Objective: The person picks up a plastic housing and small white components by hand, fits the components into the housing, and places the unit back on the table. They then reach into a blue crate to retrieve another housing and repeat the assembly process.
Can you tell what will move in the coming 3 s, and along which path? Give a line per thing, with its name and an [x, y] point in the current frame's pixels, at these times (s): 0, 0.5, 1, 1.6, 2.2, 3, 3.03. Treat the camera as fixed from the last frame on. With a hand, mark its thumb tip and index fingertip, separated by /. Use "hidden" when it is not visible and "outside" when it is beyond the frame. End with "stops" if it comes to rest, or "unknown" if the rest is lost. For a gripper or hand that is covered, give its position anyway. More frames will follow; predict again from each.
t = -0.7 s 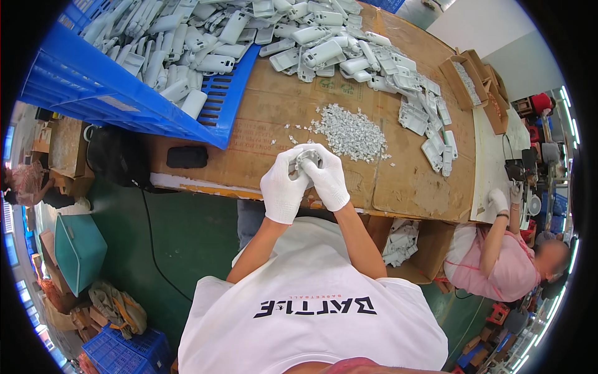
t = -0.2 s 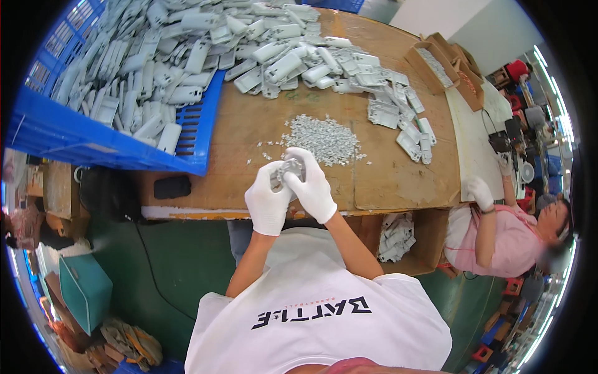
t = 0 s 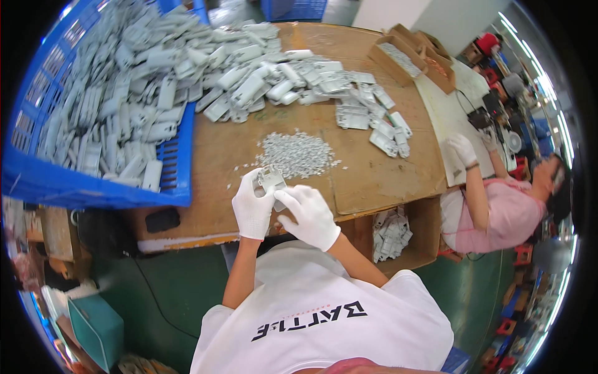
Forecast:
white plastic housing: [271, 180] [359, 155] hidden hidden hidden hidden hidden
white plastic housing: [248, 91] [248, 91] [252, 79] [218, 155] [265, 202] [277, 195] [277, 196]
left hand: [269, 186]/[261, 170] [347, 164]/[344, 150] [254, 94]/[251, 80] [208, 154]/[203, 141] [270, 203]/[263, 187] [285, 196]/[276, 183] [286, 196]/[276, 183]
right hand: [286, 213]/[279, 194] [353, 176]/[358, 168] [430, 108]/[432, 108] [352, 167]/[348, 166] [331, 161]/[333, 160] [286, 190]/[288, 183] [285, 191]/[287, 184]

